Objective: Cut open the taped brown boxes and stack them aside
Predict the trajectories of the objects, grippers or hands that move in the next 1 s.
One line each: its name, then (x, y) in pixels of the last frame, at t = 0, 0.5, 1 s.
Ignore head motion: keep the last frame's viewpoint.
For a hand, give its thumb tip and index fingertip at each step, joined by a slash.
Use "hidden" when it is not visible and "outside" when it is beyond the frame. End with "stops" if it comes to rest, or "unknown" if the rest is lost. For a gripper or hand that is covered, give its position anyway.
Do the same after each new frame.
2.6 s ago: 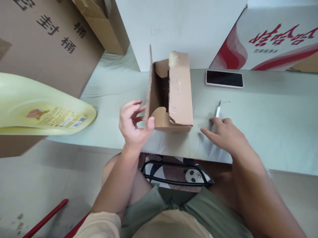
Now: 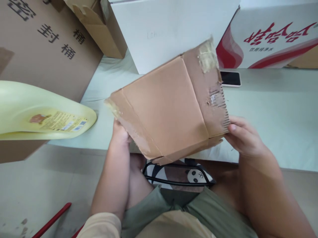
brown cardboard box with torn tape: (168, 106) (182, 133) (187, 133)
right hand: (226, 127)/(213, 129) (225, 122)/(216, 112) (220, 112)/(239, 99)

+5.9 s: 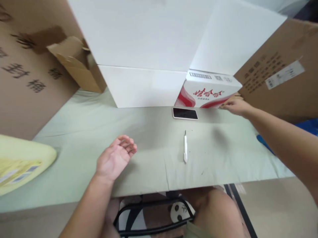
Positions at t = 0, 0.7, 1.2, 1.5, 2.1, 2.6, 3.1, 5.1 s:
small taped brown cardboard box: (79, 65) (79, 65) (82, 78) (72, 105) (147, 158) (156, 159) (152, 163) (155, 152)
left hand: (119, 146)/(126, 140) (73, 144)/(84, 137) (69, 138)/(82, 136) (50, 144)/(57, 142) (104, 142)/(120, 135) (119, 149)/(121, 153) (117, 148)/(118, 149) (135, 146)/(135, 144)
right hand: (223, 104)/(223, 109) (78, 94)/(77, 90) (83, 82)/(83, 82) (83, 111)/(84, 114) (178, 167)/(182, 173) (176, 168)/(186, 145) (175, 171)/(175, 161) (173, 167)/(166, 155)

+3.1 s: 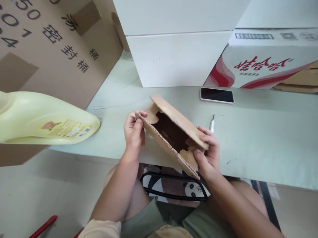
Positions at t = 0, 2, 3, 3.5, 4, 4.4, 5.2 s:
small taped brown cardboard box: (172, 137) (176, 127) stops
white utility knife: (212, 126) (212, 126) (211, 128) (211, 120) (206, 125) (203, 125) (201, 124)
left hand: (139, 117)/(140, 121) (156, 121)/(155, 120) (163, 137)/(170, 125) (169, 156)/(178, 136) (171, 154)/(179, 138) (171, 153)/(176, 142) (175, 166)/(173, 139)
right hand: (196, 150)/(197, 140) (194, 145)/(187, 132) (205, 134)/(207, 126) (211, 128)/(212, 118) (198, 144)/(196, 129) (194, 144)/(193, 130) (198, 159)/(194, 128)

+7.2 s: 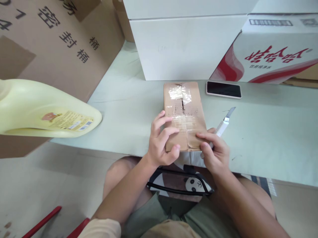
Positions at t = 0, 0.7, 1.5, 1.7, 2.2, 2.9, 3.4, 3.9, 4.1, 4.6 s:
small taped brown cardboard box: (184, 116) (184, 117) (179, 110) (181, 110) (180, 110) (181, 110) stops
white utility knife: (221, 130) (220, 129) (215, 127) (215, 126) (215, 126) (215, 125) (219, 125) (221, 135) stops
left hand: (179, 147)/(178, 133) (176, 143)/(177, 135) (169, 136)/(170, 124) (175, 143)/(171, 123) (179, 144)/(171, 120) (179, 145)/(171, 121) (179, 143)/(174, 124) (184, 148)/(183, 128) (185, 148)/(185, 129) (185, 143)/(178, 124)
right hand: (200, 141)/(195, 137) (200, 141)/(194, 138) (203, 131)/(195, 127) (203, 133)/(194, 127) (202, 133)/(194, 127) (202, 133)/(194, 127) (204, 135)/(198, 123) (198, 148)/(194, 131) (198, 147)/(194, 132) (199, 147)/(196, 130)

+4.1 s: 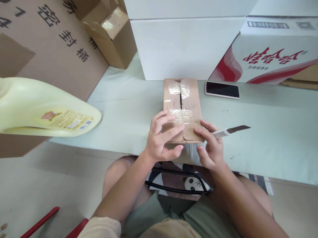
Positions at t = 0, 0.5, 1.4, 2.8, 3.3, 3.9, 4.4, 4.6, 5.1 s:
small taped brown cardboard box: (182, 111) (182, 111) (171, 107) (184, 106) (176, 110) (189, 122) (191, 121) (190, 120) (189, 121)
white utility knife: (220, 134) (221, 134) (209, 126) (232, 135) (213, 132) (219, 128) (229, 127) (224, 126) (220, 126)
left hand: (184, 147)/(184, 128) (185, 142)/(177, 123) (169, 139)/(169, 128) (159, 130)/(157, 111) (167, 139)/(171, 125) (179, 147)/(180, 136) (183, 154)/(177, 131) (180, 152)/(180, 131) (181, 148)/(186, 136)
right hand: (197, 146)/(193, 131) (198, 146)/(195, 129) (198, 132)/(193, 124) (202, 157)/(198, 141) (192, 148)/(186, 141) (203, 140)/(194, 143) (211, 139)/(201, 140) (206, 139)/(196, 141) (202, 139)/(193, 141)

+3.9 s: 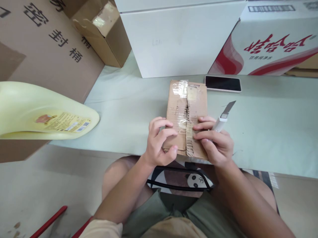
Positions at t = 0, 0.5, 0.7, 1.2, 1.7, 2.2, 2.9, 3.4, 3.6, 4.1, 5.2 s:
white utility knife: (219, 124) (229, 123) (224, 123) (220, 122) (222, 121) (225, 118) (227, 121) (220, 124) (219, 124) (219, 125) (240, 129)
left hand: (177, 146)/(178, 135) (181, 153)/(174, 130) (179, 151)/(177, 129) (179, 147)/(184, 134) (182, 150)/(188, 137) (187, 152)/(187, 137) (170, 138)/(175, 136) (175, 143)/(176, 139) (179, 148)/(178, 140) (183, 151)/(185, 143) (183, 153)/(188, 143)
right hand: (202, 138)/(192, 141) (210, 137)/(200, 138) (205, 137)/(195, 139) (201, 136)/(192, 139) (203, 137)/(195, 135) (208, 138)/(200, 129) (210, 139)/(198, 134) (201, 137)/(192, 137) (202, 137)/(192, 138) (202, 137)/(191, 137) (231, 144)/(238, 116)

